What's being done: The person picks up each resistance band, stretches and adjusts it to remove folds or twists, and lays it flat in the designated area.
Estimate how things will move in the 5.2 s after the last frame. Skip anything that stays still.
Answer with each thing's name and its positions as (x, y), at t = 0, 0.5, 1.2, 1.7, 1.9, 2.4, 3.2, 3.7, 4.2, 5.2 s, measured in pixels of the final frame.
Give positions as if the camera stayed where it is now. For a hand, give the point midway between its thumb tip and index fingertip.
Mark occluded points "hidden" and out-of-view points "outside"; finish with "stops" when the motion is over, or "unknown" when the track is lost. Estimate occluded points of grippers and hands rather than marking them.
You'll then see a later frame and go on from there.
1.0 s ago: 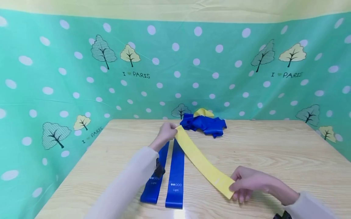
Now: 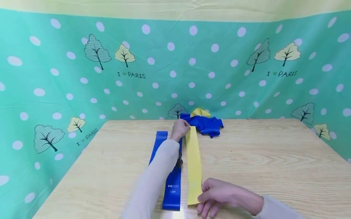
blue resistance band: (211, 126) (211, 126) (211, 126) (211, 126) (211, 126) (211, 126) (218, 122) (229, 122) (235, 119) (233, 126)
left hand: (188, 128) (183, 131) (180, 133) (183, 131) (183, 132) (184, 133) (205, 124) (208, 130) (213, 127) (233, 123)
right hand: (196, 206) (197, 204) (196, 210) (204, 200) (205, 179) (214, 144) (225, 120) (240, 109) (243, 103) (237, 105)

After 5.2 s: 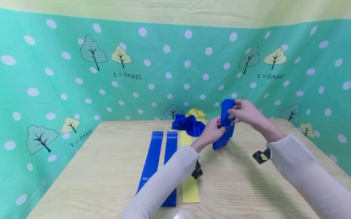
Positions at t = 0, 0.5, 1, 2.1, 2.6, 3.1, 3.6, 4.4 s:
blue resistance band: (226, 125) (227, 140) (225, 137) (229, 133) (231, 137) (228, 144) (226, 134) (230, 130)
left hand: (226, 123) (222, 126) (221, 122) (221, 135) (223, 136) (220, 131) (224, 123) (234, 109)
right hand: (229, 106) (228, 121) (226, 127) (230, 120) (233, 123) (231, 134) (225, 144) (229, 139)

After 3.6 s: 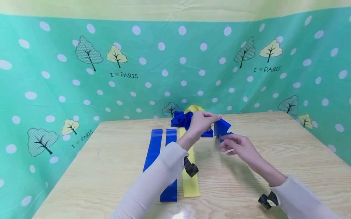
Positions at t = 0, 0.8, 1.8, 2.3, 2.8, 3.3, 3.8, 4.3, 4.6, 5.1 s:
blue resistance band: (222, 129) (226, 125) (224, 126) (221, 126) (219, 130) (224, 128) (225, 129) (222, 142) (221, 147) (223, 151)
left hand: (220, 118) (229, 104) (229, 104) (224, 104) (224, 108) (221, 124) (222, 140) (225, 158) (228, 169) (227, 176)
right hand: (222, 139) (226, 134) (226, 131) (228, 125) (226, 124) (228, 116) (229, 114) (224, 134) (220, 140) (224, 136)

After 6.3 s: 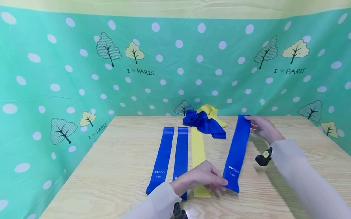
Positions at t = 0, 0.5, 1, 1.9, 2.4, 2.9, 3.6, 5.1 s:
blue resistance band: (237, 152) (230, 157) (213, 159) (223, 149) (228, 154) (212, 157) (218, 159) (216, 159)
blue resistance band: (205, 123) (205, 123) (205, 123) (205, 123) (205, 123) (205, 123) (205, 123) (197, 121)
blue resistance band: hidden hidden hidden (213, 120) (209, 121) (222, 120) (228, 120) (228, 120)
left hand: (227, 188) (231, 199) (222, 200) (222, 182) (224, 191) (219, 197) stops
right hand: (244, 117) (227, 121) (206, 127) (221, 122) (226, 119) (208, 126) (216, 126) (213, 124)

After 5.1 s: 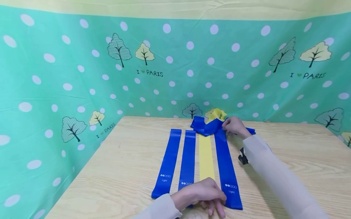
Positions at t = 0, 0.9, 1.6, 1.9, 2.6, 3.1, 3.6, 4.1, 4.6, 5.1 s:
blue resistance band: (208, 127) (216, 117) (216, 128) (217, 127) (218, 134) (219, 135) (226, 128) (228, 127) (231, 126) (228, 124)
left hand: (226, 206) (220, 177) (219, 152) (212, 136) (216, 140) (218, 137) (215, 135) (231, 116) (233, 103) (233, 103)
right hand: (222, 128) (225, 106) (228, 114) (227, 117) (224, 128) (215, 130) (236, 121) (235, 128) (238, 126) (227, 138)

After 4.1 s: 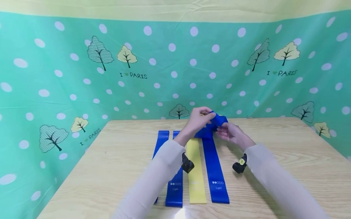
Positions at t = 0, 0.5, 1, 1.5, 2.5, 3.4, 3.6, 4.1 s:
blue resistance band: (212, 125) (214, 124) (212, 122) (215, 122) (215, 137) (208, 148) (209, 145) (206, 144)
left hand: (214, 115) (215, 102) (215, 101) (208, 99) (204, 135) (205, 139) (202, 144) (191, 146)
right hand: (220, 126) (221, 124) (212, 136) (225, 118) (230, 133) (205, 142) (208, 138) (215, 138)

